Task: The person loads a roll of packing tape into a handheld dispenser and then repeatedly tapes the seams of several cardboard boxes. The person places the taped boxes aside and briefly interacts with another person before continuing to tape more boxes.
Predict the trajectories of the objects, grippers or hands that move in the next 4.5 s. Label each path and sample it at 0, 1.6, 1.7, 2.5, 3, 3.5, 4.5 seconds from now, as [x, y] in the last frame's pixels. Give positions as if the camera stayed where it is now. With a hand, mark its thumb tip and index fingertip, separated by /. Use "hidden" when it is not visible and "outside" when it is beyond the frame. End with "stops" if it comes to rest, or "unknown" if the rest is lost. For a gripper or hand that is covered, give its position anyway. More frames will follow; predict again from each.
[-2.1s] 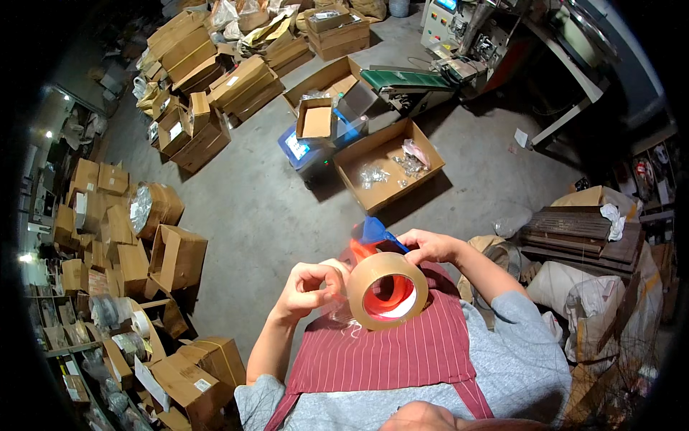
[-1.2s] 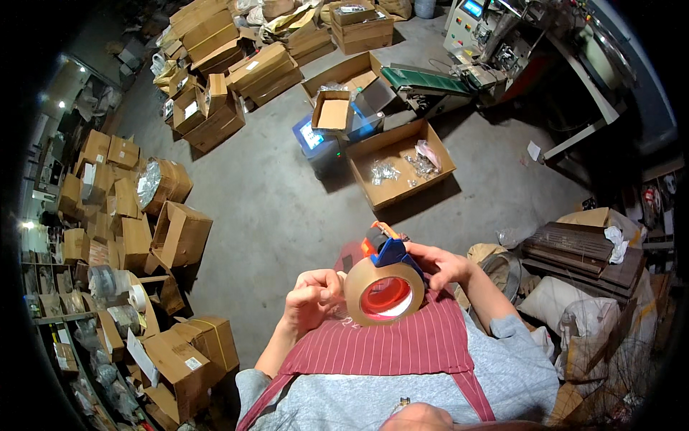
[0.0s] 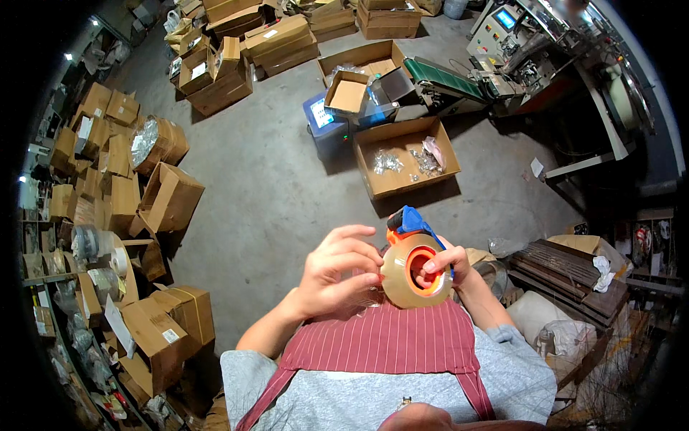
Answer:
blue and orange tape dispenser with tape roll: [416, 262] [408, 222] [402, 222] [412, 261] [408, 268] [405, 270] [399, 275]
left hand: [372, 279]/[371, 271] [370, 243]/[363, 216] [379, 245]/[369, 208] [373, 214]/[379, 207] [365, 226]/[364, 228] [354, 235]/[353, 238] [363, 230]/[355, 225]
right hand: [432, 266]/[400, 243] [416, 220]/[415, 201] [410, 216]/[410, 201] [422, 240]/[396, 240] [417, 247]/[392, 245] [414, 249]/[390, 250] [407, 256]/[382, 252]

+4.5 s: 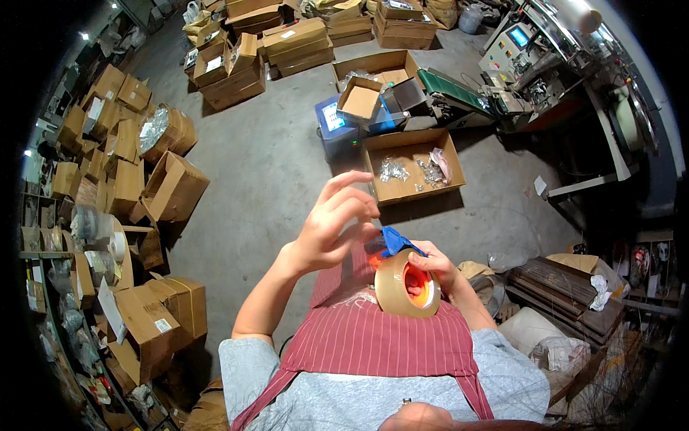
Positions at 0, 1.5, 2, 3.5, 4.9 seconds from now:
blue and orange tape dispenser with tape roll: [404, 276] [422, 278] [404, 272] [355, 95] [343, 140]
left hand: [372, 228]/[365, 223] [385, 208]/[381, 209] [365, 212]/[375, 225] [310, 168]/[314, 162] [330, 117]/[322, 123]
right hand: [412, 258]/[387, 254] [435, 261]/[405, 256] [411, 251]/[387, 256] [368, 82]/[358, 85] [347, 134]/[356, 148]

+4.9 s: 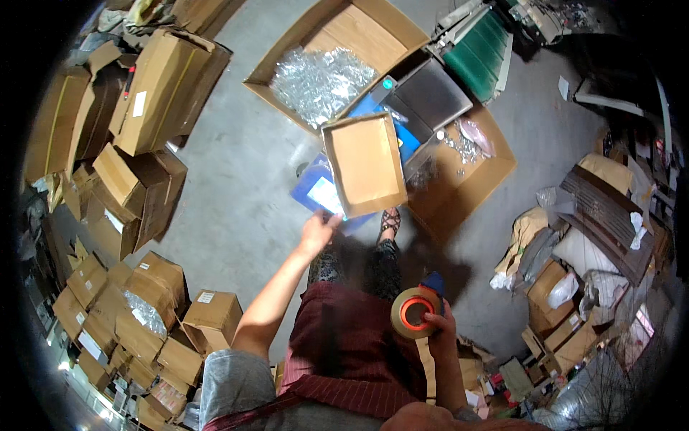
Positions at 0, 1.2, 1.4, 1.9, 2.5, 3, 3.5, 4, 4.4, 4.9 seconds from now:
blue and orange tape dispenser with tape roll: [420, 307] [451, 234] [452, 223] [439, 196] [429, 166] [422, 164] [422, 162] [425, 166] [438, 162] [432, 182]
small open cardboard box with yellow and black outside: [364, 164] [372, 154] [370, 152] [370, 152] [370, 152] [371, 150] [374, 150] [378, 152] [368, 153] [333, 157]
left hand: [338, 214]/[328, 219] [383, 188]/[390, 200] [397, 184]/[409, 205] [415, 184]/[414, 184] [398, 160]/[397, 160] [402, 158]/[401, 156] [407, 157]/[400, 156] [406, 153]/[402, 156] [421, 169]/[402, 151] [385, 169]/[378, 158]
right hand: [428, 315]/[433, 294] [458, 262]/[463, 215] [466, 251]/[460, 200] [463, 216]/[434, 176] [447, 186]/[421, 149] [439, 185]/[415, 148] [434, 187]/[421, 141] [436, 188]/[431, 146] [454, 185]/[444, 140] [466, 208]/[425, 164]

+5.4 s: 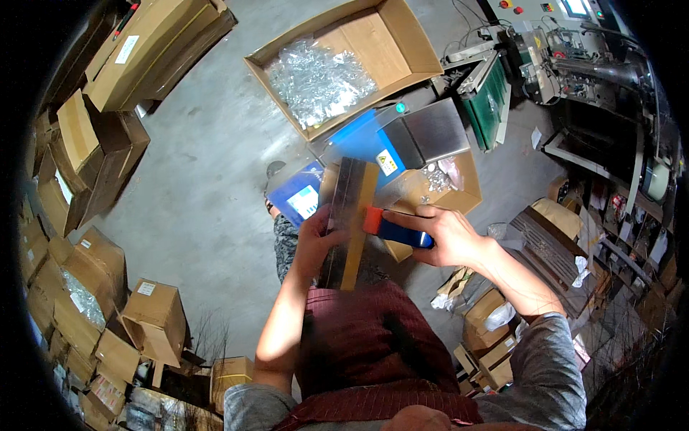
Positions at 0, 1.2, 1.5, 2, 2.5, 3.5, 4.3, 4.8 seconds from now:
blue and orange tape dispenser with tape roll: [398, 230] [415, 266] [374, 232] [407, 250] [435, 224] [439, 230] [429, 219] [423, 218]
small open cardboard box with yellow and black outside: [347, 223] [311, 264] [330, 252] [344, 230] [353, 177] [372, 176] stops
left hand: [347, 230]/[348, 210] [305, 260]/[315, 259] [331, 248]/[336, 243] [335, 229]/[342, 222] [385, 203]/[386, 188] [412, 215]/[410, 218] [386, 193]/[383, 198] [391, 195]/[384, 194]
right hand: [419, 250]/[390, 214] [441, 290]/[408, 263] [391, 253]/[377, 239] [376, 268]/[369, 216] [441, 247]/[445, 208] [455, 253]/[449, 216] [440, 243]/[437, 207] [428, 244]/[433, 204]

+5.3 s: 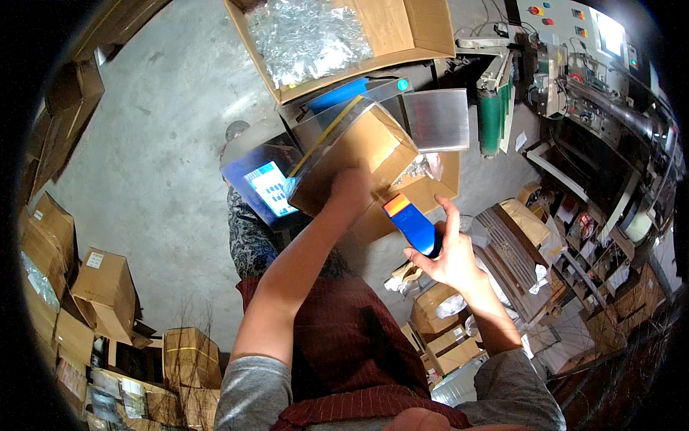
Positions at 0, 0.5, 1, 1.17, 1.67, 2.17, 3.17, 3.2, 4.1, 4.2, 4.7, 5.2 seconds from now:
blue and orange tape dispenser with tape roll: [411, 224] [410, 229] [428, 245] [423, 240] [411, 282] [417, 204] [397, 250] [398, 253] [424, 254] [419, 256] [406, 276] [416, 237]
small open cardboard box with yellow and black outside: [351, 159] [351, 165] [352, 161] [360, 180] [335, 232] [357, 221] [382, 201] [374, 196] [355, 154] stops
left hand: [371, 183]/[361, 171] [361, 201]/[361, 179] [373, 208]/[369, 191] [370, 218]/[366, 197] [318, 224]/[328, 217] [327, 220]/[339, 211] [378, 199]/[375, 186] [373, 198]/[367, 186] [383, 213]/[385, 230] [385, 225]/[382, 237] [367, 239]/[361, 239] [364, 182]/[356, 184]
right hand: [413, 251]/[443, 199] [412, 256]/[436, 205] [440, 272]/[434, 235] [436, 270]/[427, 229] [429, 312]/[411, 275] [414, 249]/[409, 224] [368, 255]/[380, 224] [371, 259]/[382, 227] [431, 275]/[435, 241] [431, 279]/[431, 245] [416, 305]/[419, 262] [422, 264]/[433, 220]

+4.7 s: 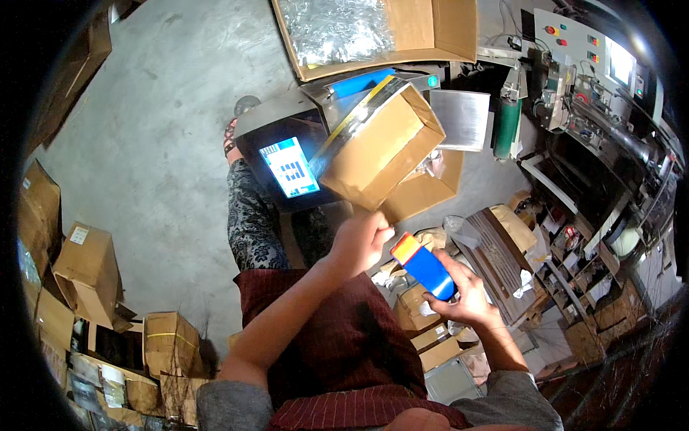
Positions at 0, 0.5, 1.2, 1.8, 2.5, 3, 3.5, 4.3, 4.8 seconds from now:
blue and orange tape dispenser with tape roll: [424, 266] [435, 229] [431, 223] [432, 227] [449, 253] [462, 302] [436, 234] [433, 246] [418, 242]
small open cardboard box with yellow and black outside: [377, 142] [377, 142] [374, 146] [378, 153] [406, 193] [378, 237] [394, 219] [418, 188] [381, 137]
left hand: [385, 227]/[378, 227] [380, 170]/[371, 172] [377, 175]/[370, 174] [377, 189]/[374, 170] [391, 248]/[390, 217] [353, 256]/[356, 236] [351, 237]/[354, 219] [404, 204]/[390, 180] [404, 173]/[394, 154]
right hand: [432, 296]/[438, 253] [438, 256]/[453, 214] [432, 250]/[454, 204] [431, 253]/[455, 208] [458, 282]/[456, 241] [471, 329]/[463, 303] [412, 259]/[410, 232] [402, 261]/[417, 215] [416, 264]/[427, 223]

